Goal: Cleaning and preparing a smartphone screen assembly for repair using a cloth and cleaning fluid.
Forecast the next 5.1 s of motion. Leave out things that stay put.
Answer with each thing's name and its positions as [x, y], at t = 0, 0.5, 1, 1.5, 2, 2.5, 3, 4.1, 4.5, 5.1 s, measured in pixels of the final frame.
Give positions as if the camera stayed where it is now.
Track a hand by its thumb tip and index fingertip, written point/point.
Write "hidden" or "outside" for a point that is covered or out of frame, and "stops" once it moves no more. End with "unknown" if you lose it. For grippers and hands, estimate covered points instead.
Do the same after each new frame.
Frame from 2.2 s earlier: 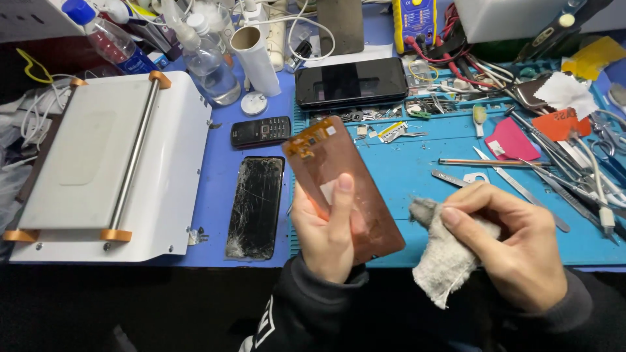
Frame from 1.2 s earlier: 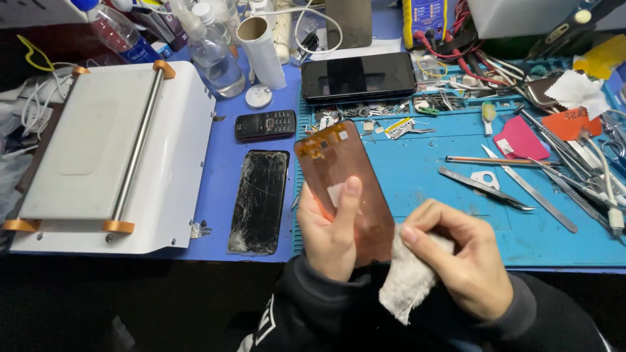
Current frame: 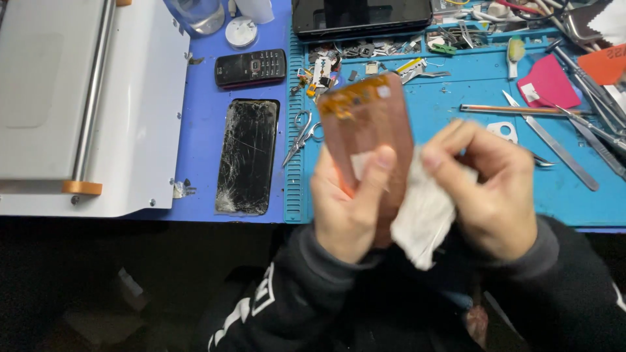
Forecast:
copper-backed phone screen assembly: [370, 156] [344, 152] [365, 155] [333, 158] [300, 157] [334, 165] [327, 159] [298, 165] [306, 165] [321, 166]
grey-white cleaning cloth: [426, 210] [424, 278] [435, 252] [388, 282] [454, 154] [420, 172] [380, 159] [398, 232] [394, 173] [442, 176]
left hand: [401, 157]/[388, 133] [355, 145]/[350, 128] [378, 147]/[371, 126] [329, 156]/[311, 126] [297, 156]/[292, 136] [333, 155]/[326, 128] [320, 144]/[323, 133] [285, 156]/[286, 133] [292, 158]/[291, 130] [314, 155]/[314, 132]
right hand: [433, 156]/[438, 164] [419, 235]/[430, 243] [439, 205]/[443, 212] [391, 263]/[391, 248] [479, 151]/[470, 118] [461, 200]/[435, 174] [416, 178]/[373, 147] [449, 249]/[432, 244] [424, 189]/[389, 159] [496, 192]/[457, 160]

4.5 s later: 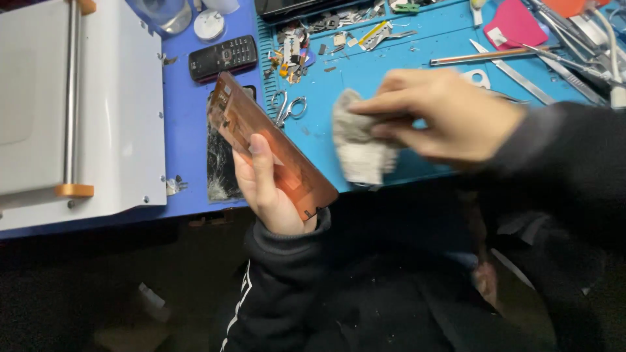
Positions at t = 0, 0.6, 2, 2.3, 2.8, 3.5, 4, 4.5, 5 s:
copper-backed phone screen assembly: [271, 147] [285, 146] [336, 125] [341, 91] [367, 84] [353, 100] [348, 104] [345, 102] [331, 93]
grey-white cleaning cloth: [364, 142] [412, 137] [569, 76] [544, 78] stops
left hand: [254, 142]/[251, 116] [274, 136]/[273, 114] [345, 130]/[321, 85] [349, 100]/[324, 57] [328, 106]/[342, 95] [335, 111]/[332, 81] [334, 114]/[325, 82] [336, 117]/[323, 85] [350, 103]/[324, 80]
right hand: [390, 151]/[350, 128] [459, 142]/[418, 118] [502, 72]/[506, 21] [394, 113]/[388, 111] [422, 91]/[415, 98] [407, 115]/[402, 123] [412, 122]/[402, 127] [409, 124]/[402, 126] [398, 125]/[394, 121]

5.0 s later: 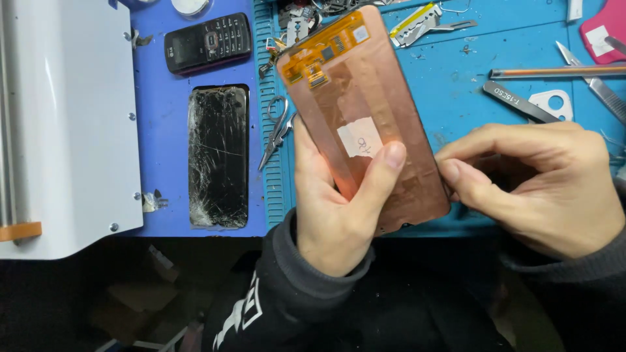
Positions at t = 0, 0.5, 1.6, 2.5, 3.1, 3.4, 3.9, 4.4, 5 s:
copper-backed phone screen assembly: [364, 121] [365, 124] [374, 135] [343, 125] [406, 96] [471, 138] [440, 158] [443, 151] [485, 174]
left hand: [394, 151]/[357, 110] [393, 146]/[350, 114] [404, 160]/[362, 129] [366, 126]/[322, 79] [409, 134]/[400, 93] [391, 138]/[404, 118] [360, 139]/[364, 98] [372, 151]/[385, 109] [419, 193]/[435, 141]
right hand: [452, 167]/[446, 157] [444, 154]/[450, 147] [443, 141]/[449, 140] [491, 175]/[471, 157] [470, 135]/[469, 115] [516, 121]/[519, 95] [484, 135]/[497, 131] [499, 147]/[507, 132] [548, 94]/[538, 58]

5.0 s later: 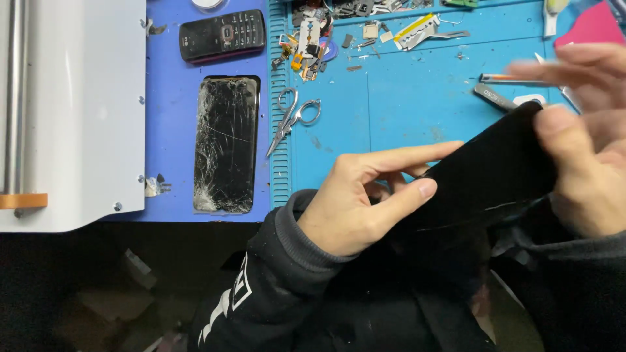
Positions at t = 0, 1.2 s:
copper-backed phone screen assembly: [484, 176] [381, 161]
left hand: [423, 191]/[440, 144] [389, 139]/[409, 125]
right hand: [544, 106]/[537, 73] outside

